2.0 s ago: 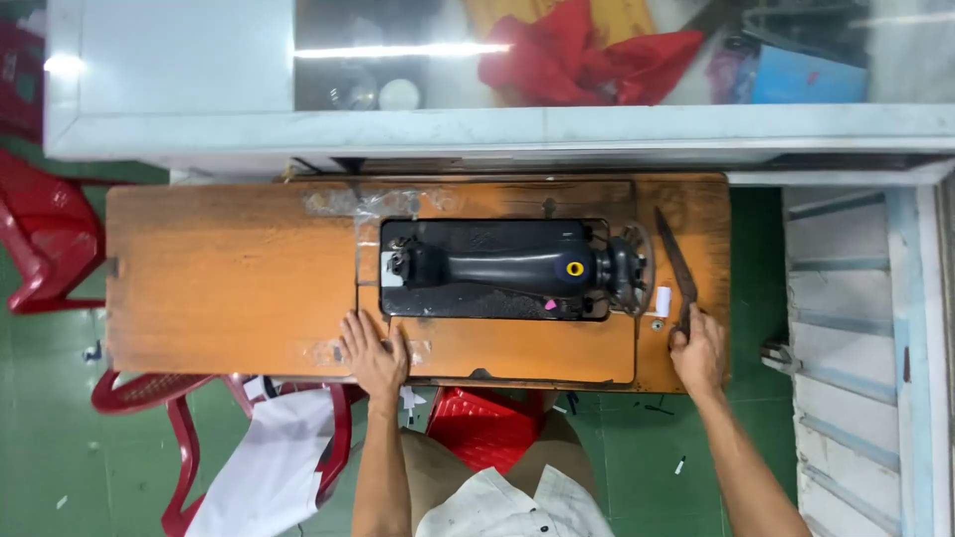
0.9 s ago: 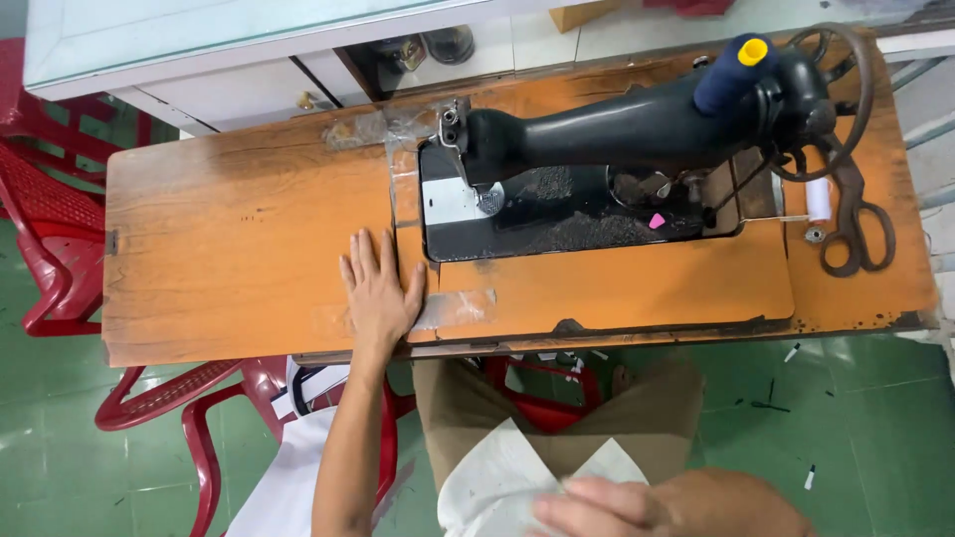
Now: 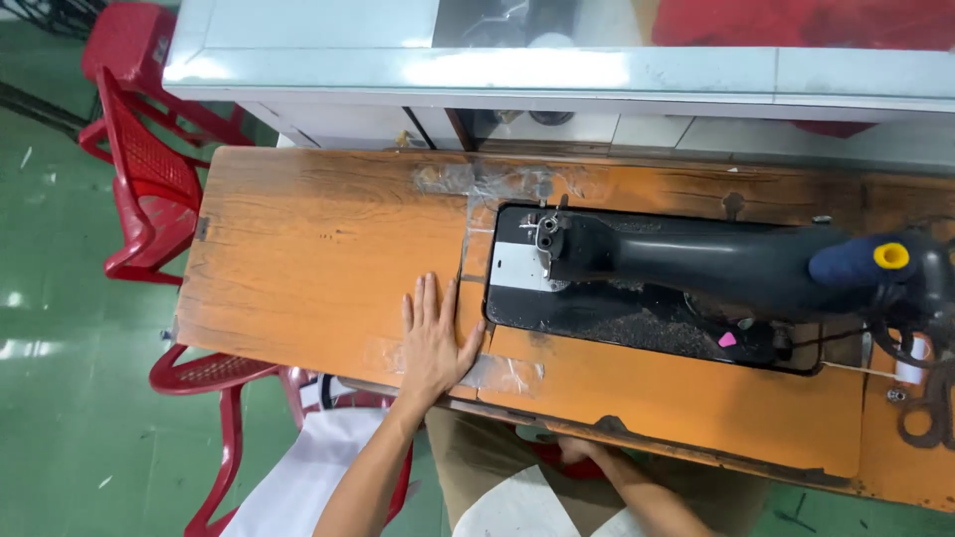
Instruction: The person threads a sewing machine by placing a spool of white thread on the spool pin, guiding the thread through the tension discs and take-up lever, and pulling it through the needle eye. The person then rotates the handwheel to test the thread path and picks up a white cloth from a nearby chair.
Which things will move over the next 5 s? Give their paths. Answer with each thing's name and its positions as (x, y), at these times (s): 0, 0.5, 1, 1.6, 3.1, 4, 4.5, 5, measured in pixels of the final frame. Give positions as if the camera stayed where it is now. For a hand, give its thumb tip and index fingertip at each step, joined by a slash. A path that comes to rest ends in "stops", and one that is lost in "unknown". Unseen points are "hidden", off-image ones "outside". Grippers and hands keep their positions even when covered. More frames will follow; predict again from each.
navy thread spool with yellow core: (859, 263) (859, 263) (692, 489) (492, 376) (537, 503) (503, 381) (529, 409) hidden
red plastic stool: (564, 455) outside outside hidden hidden hidden hidden hidden
left hand: (480, 324)/(451, 277) (482, 328)/(457, 282) (481, 330)/(456, 290) (482, 335)/(465, 290) outside/(566, 531) (537, 401)/(515, 388) (545, 428)/(534, 404) (724, 504)/(740, 501)
right hand: (556, 450)/(540, 421) (840, 282)/(953, 253) outside/(664, 480) (479, 408)/(472, 351) outside/(638, 536) outside (736, 479)/(717, 424) outside/(761, 527)

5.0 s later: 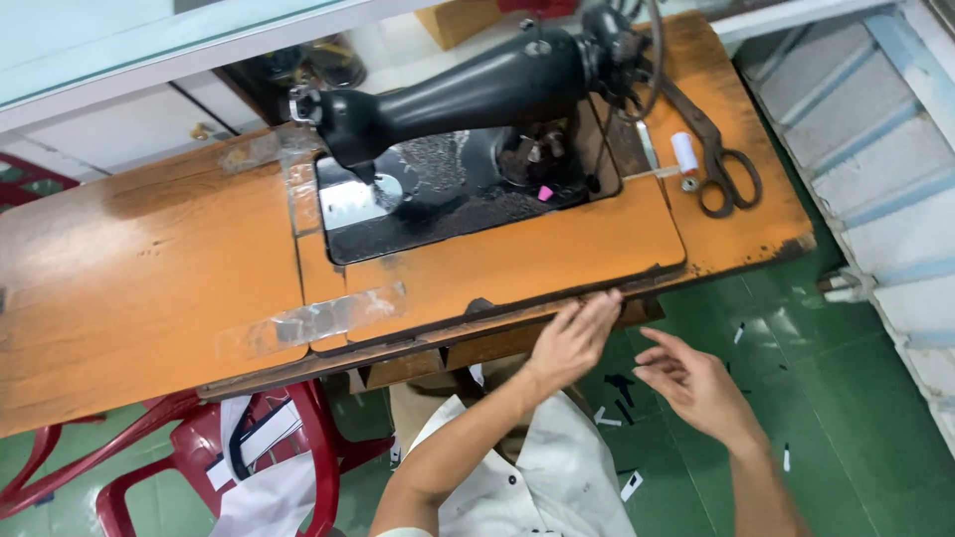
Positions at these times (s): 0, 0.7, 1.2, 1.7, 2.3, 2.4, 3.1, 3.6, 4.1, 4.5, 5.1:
silver slide plate: (346, 204) (342, 194) (320, 212) stops
metal bobbin case: hidden hidden hidden hidden (226, 277) (374, 280) (514, 305) (344, 218) (451, 245) stops
bobbin with dark thread: hidden hidden hidden hidden hidden hidden hidden (632, 256) (566, 268) (565, 256) hidden
left hand: (601, 326)/(611, 315) (381, 236)/(353, 189) (345, 212)/(340, 199) (379, 213)/(376, 200) (240, 292)/(256, 297) (389, 293)/(382, 301) (517, 321)/(513, 295) (364, 231)/(367, 225) (574, 297)/(560, 276) (479, 262)/(495, 283) (517, 281)/(509, 290)
right hand: (635, 371)/(640, 333) (402, 237)/(406, 191) (411, 249)/(410, 196) (406, 241)/(406, 195) (404, 239)/(410, 199) (409, 237)/(406, 216) (525, 299)/(498, 288) (607, 253)/(603, 262) (554, 261)/(550, 271) (553, 258)/(554, 283) (557, 284)/(557, 288)

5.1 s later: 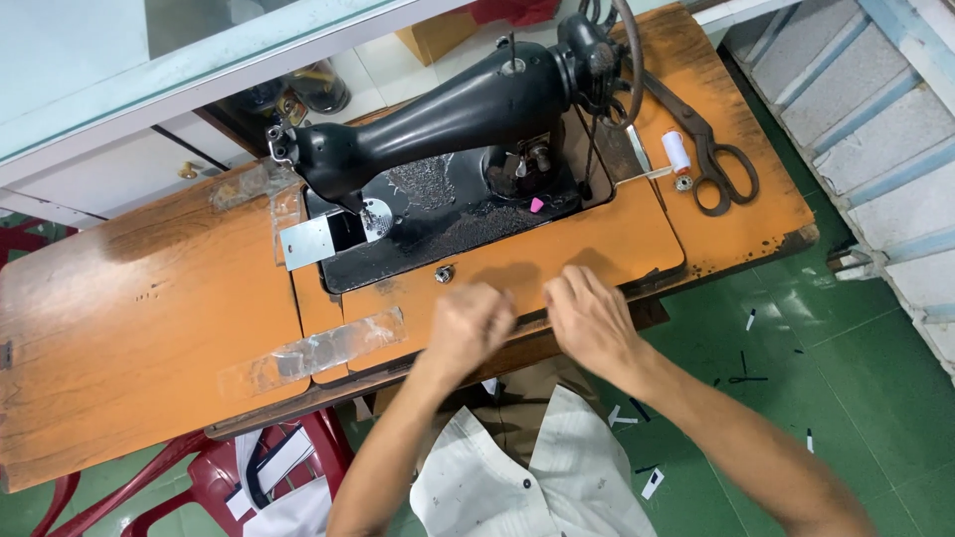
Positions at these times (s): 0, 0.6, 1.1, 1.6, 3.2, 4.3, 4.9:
white thread spool with orange core: (676, 151) (676, 151) (674, 150) outside (512, 48) stops
metal bobbin case: (443, 273) (443, 273) (443, 273) (443, 273) (443, 273) (443, 273) (449, 342)
metal bobbin with white thread: (683, 182) (683, 182) (683, 182) (683, 182) (680, 184) (815, 177) (455, 342)
left hand: (514, 304)/(508, 313) (490, 291)/(472, 254) (495, 294)/(470, 253) (497, 299)/(475, 252) (479, 289)/(465, 259) (354, 295)/(352, 281) (449, 354)/(439, 325)
right hand: (556, 301)/(557, 305) (546, 350)/(546, 342) (670, 147)/(679, 135) outside (682, 191)/(669, 168) (795, 193)/(764, 173) (453, 349)/(443, 336)

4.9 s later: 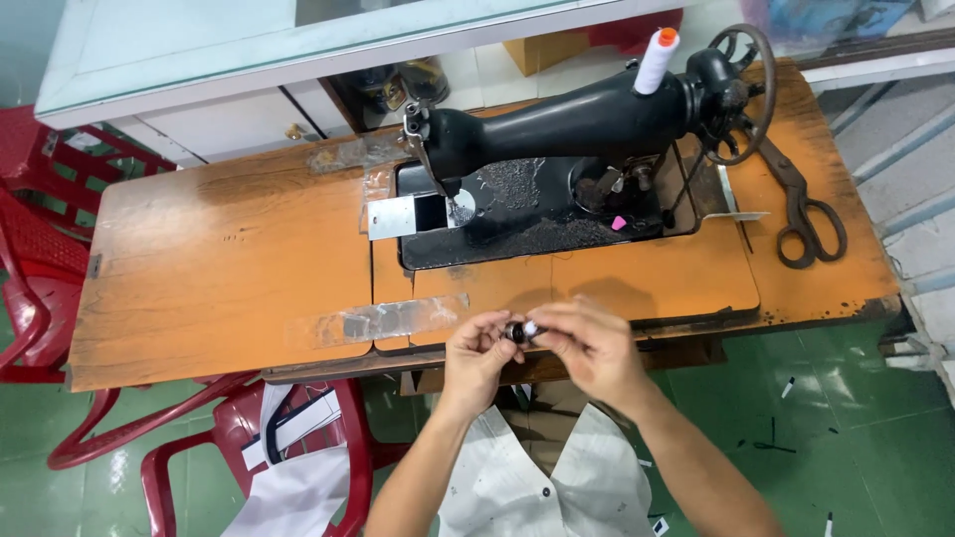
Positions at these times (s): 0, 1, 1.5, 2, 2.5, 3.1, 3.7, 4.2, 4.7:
large rusty scissors: (792, 186) (792, 186) (792, 186) (792, 186) (792, 186) (795, 199) (607, 390) (756, 285) (704, 330)
metal bobbin case: (513, 331) (489, 336) (484, 333) (463, 326) (396, 280) (460, 283) (450, 280) (402, 277) (392, 285)
left hand: (514, 341)/(507, 313) (489, 339)/(494, 325) (478, 341)/(484, 321) (455, 324)/(463, 317) (387, 287)/(392, 279) (461, 291)/(458, 277) (452, 286)/(451, 271) (407, 291)/(406, 274) (394, 297)/(387, 278)
right hand: (533, 333)/(527, 319) (533, 338)/(529, 346) (521, 315)/(521, 325) (496, 333)/(494, 342) (658, 245)/(655, 243) (797, 261)/(819, 222) (642, 416)/(603, 421) (725, 347)/(706, 331) (710, 382)/(684, 375)

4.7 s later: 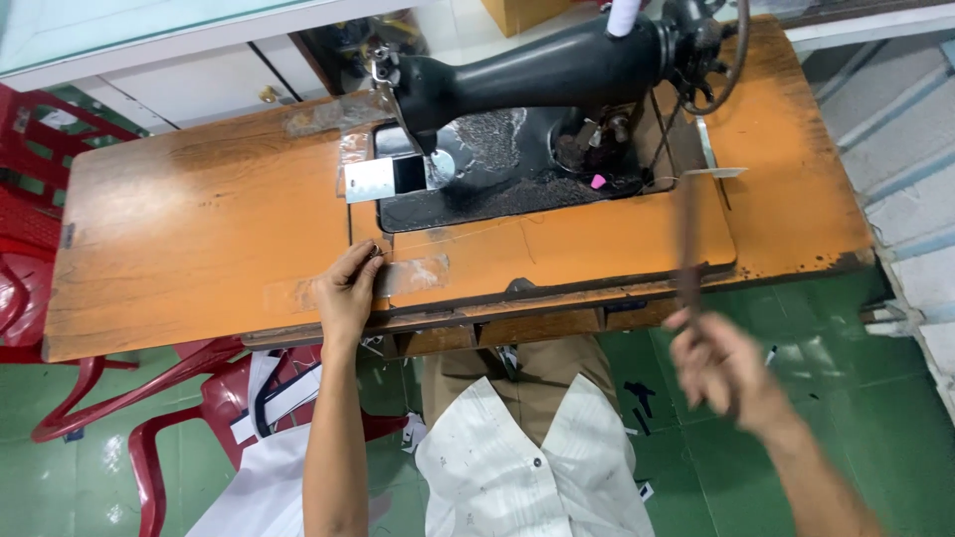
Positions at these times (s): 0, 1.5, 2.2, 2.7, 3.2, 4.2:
large rusty scissors: (688, 283) (748, 170) (755, 166) stops
white thread spool with orange core: (624, 15) (624, 15) (624, 15) outside outside outside
metal bobbin case: (376, 249) (343, 250) stops
metal bobbin with a little white thread: hidden hidden (461, 247) (495, 212) (555, 32) (519, 93)
left hand: (379, 260)/(371, 242) (451, 339)/(458, 336) (455, 253)/(463, 259) (496, 219)/(485, 196) (556, 41)/(563, 13) (517, 105)/(521, 76)
right hand: (693, 334)/(668, 329) (748, 223)/(755, 197) (650, 6)/outside (629, 13)/outside (609, 18)/outside (578, 67)/(564, 72)

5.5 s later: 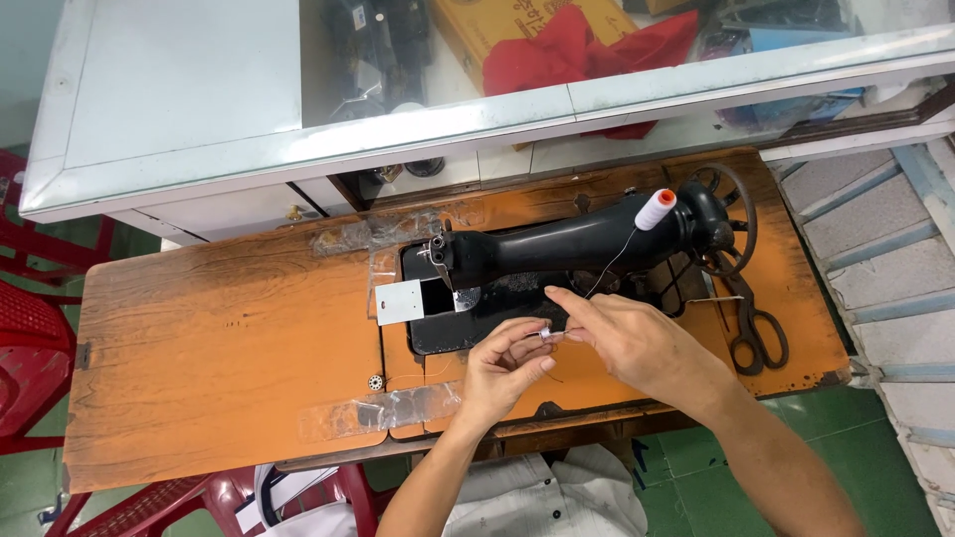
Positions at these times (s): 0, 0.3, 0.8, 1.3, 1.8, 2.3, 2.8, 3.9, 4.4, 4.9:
metal bobbin with a little white thread: (545, 333) (541, 341) (542, 361) (563, 345) (610, 352) (638, 365) (653, 418) (947, 484) (806, 359) (763, 330)
left hand: (556, 362)/(545, 322) (540, 347)/(542, 329) (540, 370)/(537, 350) (562, 367)/(567, 358) (608, 363)/(617, 354) (629, 374)/(646, 382) (639, 425)/(645, 370) outside/(729, 536) (712, 349)/(721, 354) (715, 323)/(712, 326)
right hand: (577, 333)/(555, 291) (579, 336)/(554, 293) (558, 337)/(544, 338) (575, 367)/(570, 371) (617, 403)/(616, 410) (676, 396)/(660, 409) (661, 452)/(653, 402) (941, 496)/(947, 470) (805, 368)/(814, 358) (766, 333)/(766, 325)

